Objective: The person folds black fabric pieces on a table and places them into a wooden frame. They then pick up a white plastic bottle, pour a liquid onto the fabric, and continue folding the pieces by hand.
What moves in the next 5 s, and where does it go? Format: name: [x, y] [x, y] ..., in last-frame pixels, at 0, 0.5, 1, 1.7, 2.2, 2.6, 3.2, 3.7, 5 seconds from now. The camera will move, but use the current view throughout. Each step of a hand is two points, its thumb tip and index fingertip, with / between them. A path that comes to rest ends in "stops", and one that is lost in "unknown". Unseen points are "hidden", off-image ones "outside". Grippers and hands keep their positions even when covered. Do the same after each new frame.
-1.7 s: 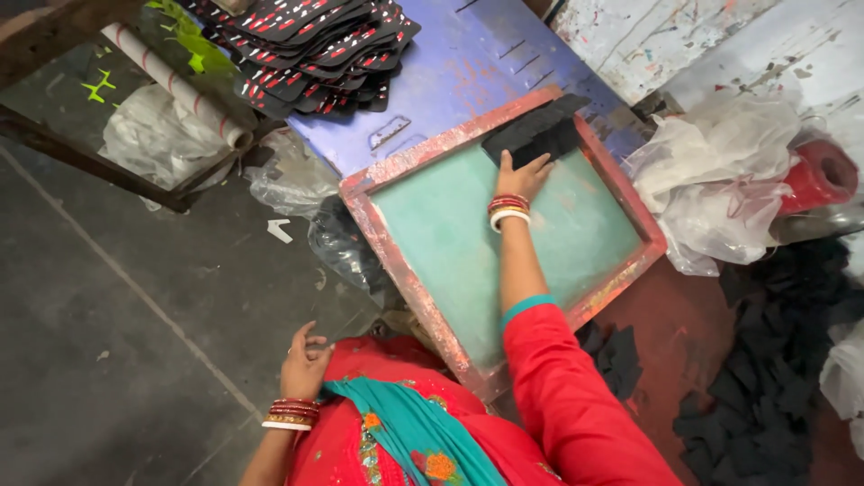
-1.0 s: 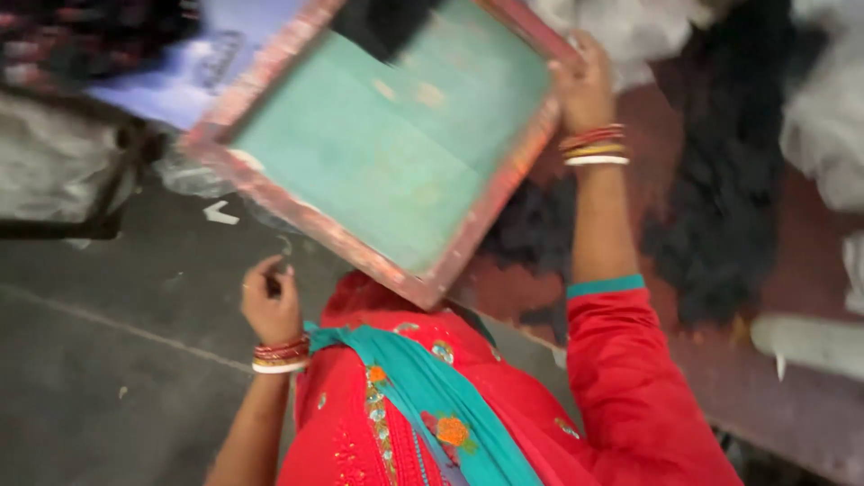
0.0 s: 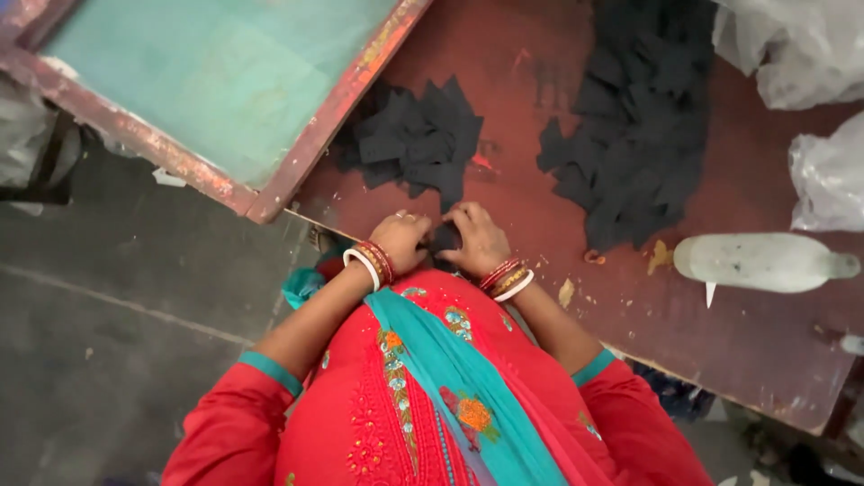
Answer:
stack of black fabric pieces: [444, 239] [448, 179] [453, 185] [453, 186] [488, 142] [504, 149] [454, 118] [459, 185] [352, 164]
left hand: [423, 253]/[423, 240] [445, 195]/[440, 156] [463, 212]/[444, 169] [445, 209]/[447, 180] [480, 175]/[471, 125] [478, 164]/[477, 155] [480, 146]/[474, 157] [444, 144]/[463, 155] [376, 165]/[373, 183]
right hand: [441, 253]/[446, 217] [477, 156]/[479, 125] [468, 126]/[449, 101] [491, 153]/[486, 125] [514, 145]/[503, 123] [509, 162]/[513, 123] [511, 146]/[514, 109] [466, 188]/[455, 173] [478, 174]/[482, 151]

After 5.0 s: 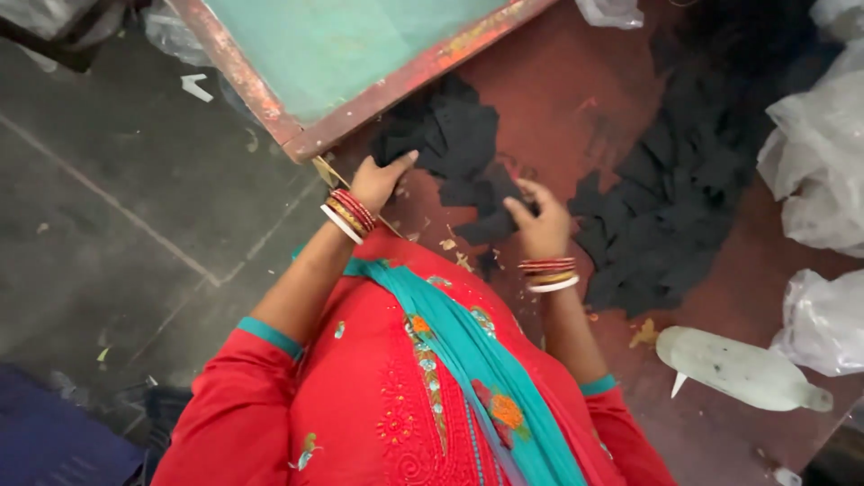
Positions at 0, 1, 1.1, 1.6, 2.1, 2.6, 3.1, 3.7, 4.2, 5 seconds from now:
stack of black fabric pieces: [393, 146] [454, 181] [411, 156] [458, 208] [422, 165] [424, 155] [505, 206] [533, 187] [532, 195] outside
left hand: [416, 156]/[406, 171] [458, 199]/[459, 191] [431, 178]/[429, 179] [468, 244]/[471, 217] [439, 179]/[440, 181] [442, 159]/[430, 178] [481, 232]/[488, 214] [517, 210]/[522, 167] [511, 210]/[529, 177] [309, 188]/[298, 163]
right hand: [508, 201]/[519, 181] [485, 193]/[488, 176] [492, 197]/[498, 176] [470, 228]/[471, 215] [467, 181]/[487, 127] [500, 208]/[482, 197] [499, 224]/[506, 179] [521, 208]/[560, 162] [526, 213]/[552, 182] outside

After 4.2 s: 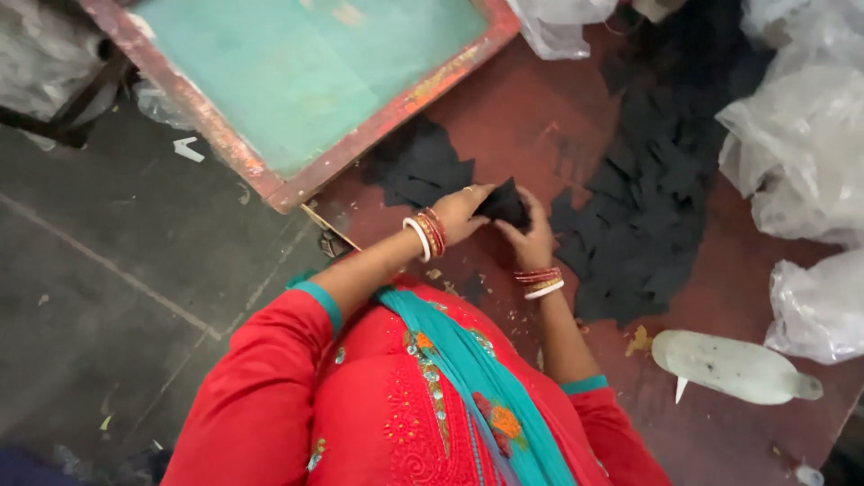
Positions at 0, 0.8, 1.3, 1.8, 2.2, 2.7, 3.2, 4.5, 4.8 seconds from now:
stack of black fabric pieces: [502, 204] [363, 22] outside [328, 7] hidden hidden hidden hidden hidden
stack of black fabric pieces: hidden hidden hidden hidden hidden [455, 214] [449, 242] [418, 198] [422, 197]
left hand: [484, 220]/[497, 187] [283, 219]/[269, 197] [231, 262]/[227, 245] [223, 250]/[222, 235] [305, 250]/[310, 240] [431, 224]/[437, 210] [436, 248]/[439, 237] [431, 206]/[425, 204] [434, 205]/[425, 200]
right hand: [498, 221]/[519, 189] [351, 35]/[368, 9] [319, 15]/outside [327, 8]/outside [504, 139]/[506, 130] [486, 208]/[498, 194] [467, 249]/[465, 236] [443, 155]/[463, 135] [446, 177]/[459, 164]

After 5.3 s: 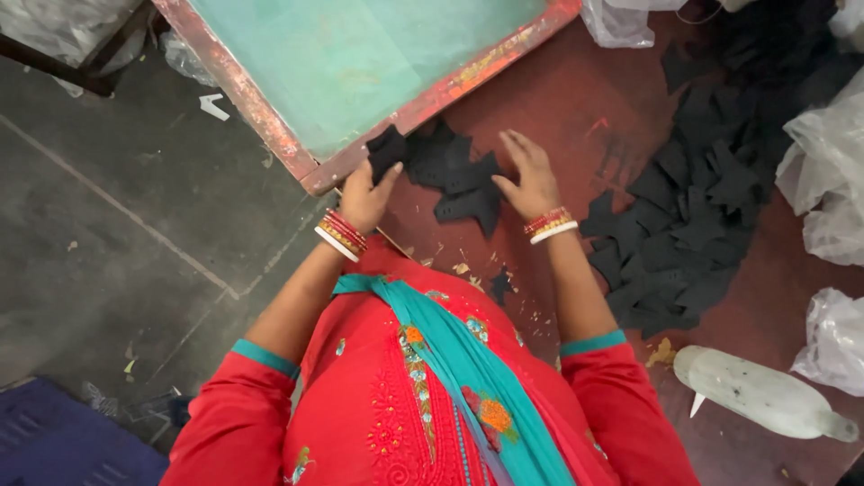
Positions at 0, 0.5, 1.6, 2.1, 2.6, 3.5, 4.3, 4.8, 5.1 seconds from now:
stack of black fabric pieces: [386, 150] [394, 162] [393, 179] [383, 182] [399, 173] [382, 185] [363, 147] [461, 191] [454, 169]
left hand: [398, 165]/[397, 144] [407, 177]/[404, 155] [400, 209]/[398, 199] [400, 196]/[395, 177] [412, 187]/[406, 177] [394, 215]/[392, 198] [385, 174]/[382, 157] [448, 214]/[456, 187] [435, 190]/[439, 152]
right hand: [493, 178]/[504, 135] [496, 211]/[484, 181] [456, 182]/[450, 146] [453, 159]/[458, 133] [492, 207]/[477, 179] [452, 208]/[468, 180] [458, 197]/[458, 182] [455, 212]/[460, 158] [444, 187]/[475, 127]

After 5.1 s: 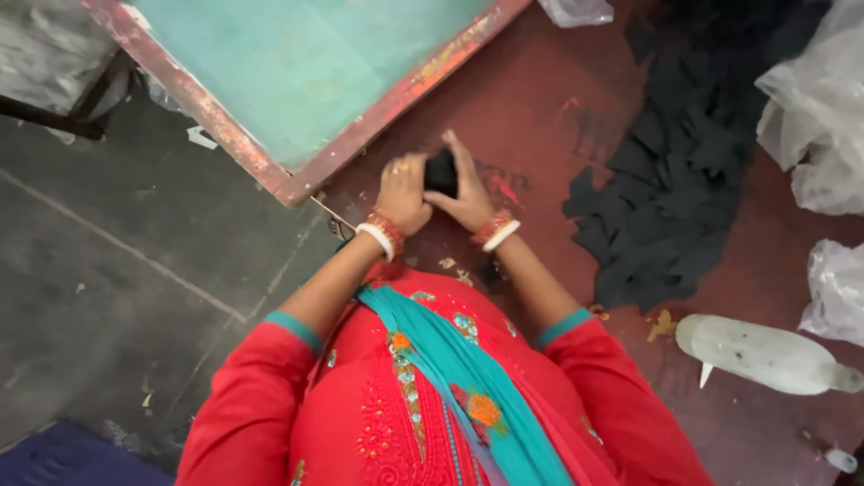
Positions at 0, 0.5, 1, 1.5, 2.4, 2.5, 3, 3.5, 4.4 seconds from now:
stack of black fabric pieces: [440, 173] [448, 169] [435, 133] [382, 81] outside outside outside outside outside
left hand: [424, 196]/[424, 158] [429, 198]/[429, 160] [417, 159]/[417, 128] [253, 16]/outside outside outside outside outside [256, 16]/outside
right hand: [432, 192]/[455, 130] [442, 187]/[451, 141] [420, 156]/[421, 140] [357, 91]/[364, 90] outside outside [259, 5]/outside [286, 66]/[320, 15] [554, 343]/[564, 336]

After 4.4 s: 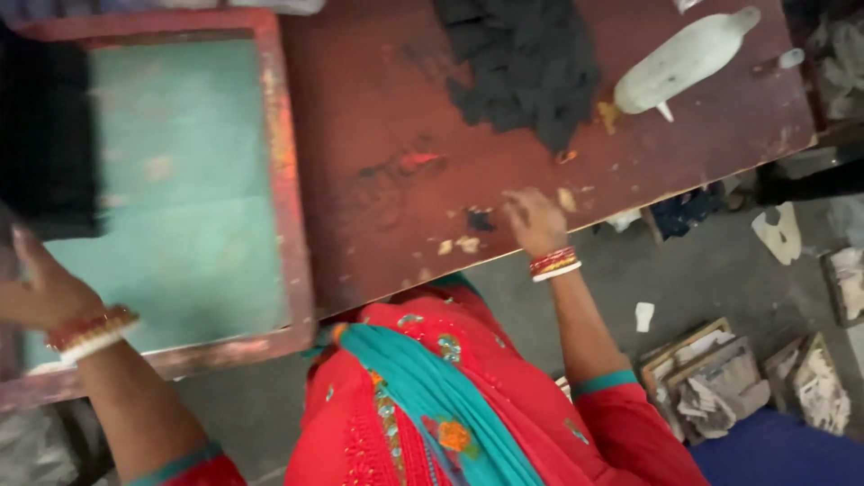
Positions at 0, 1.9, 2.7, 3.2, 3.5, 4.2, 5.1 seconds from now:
loose heap of black fabric pieces: [524, 61] [524, 61] [524, 61] [453, 48] [448, 57] [427, 92] [427, 92]
left hand: [32, 247]/[0, 254] [358, 263]/[345, 257] [356, 258]/[344, 257] [359, 265]/[348, 259] [346, 268]/[339, 266] [382, 244]/[376, 238] [551, 173]/[542, 160]

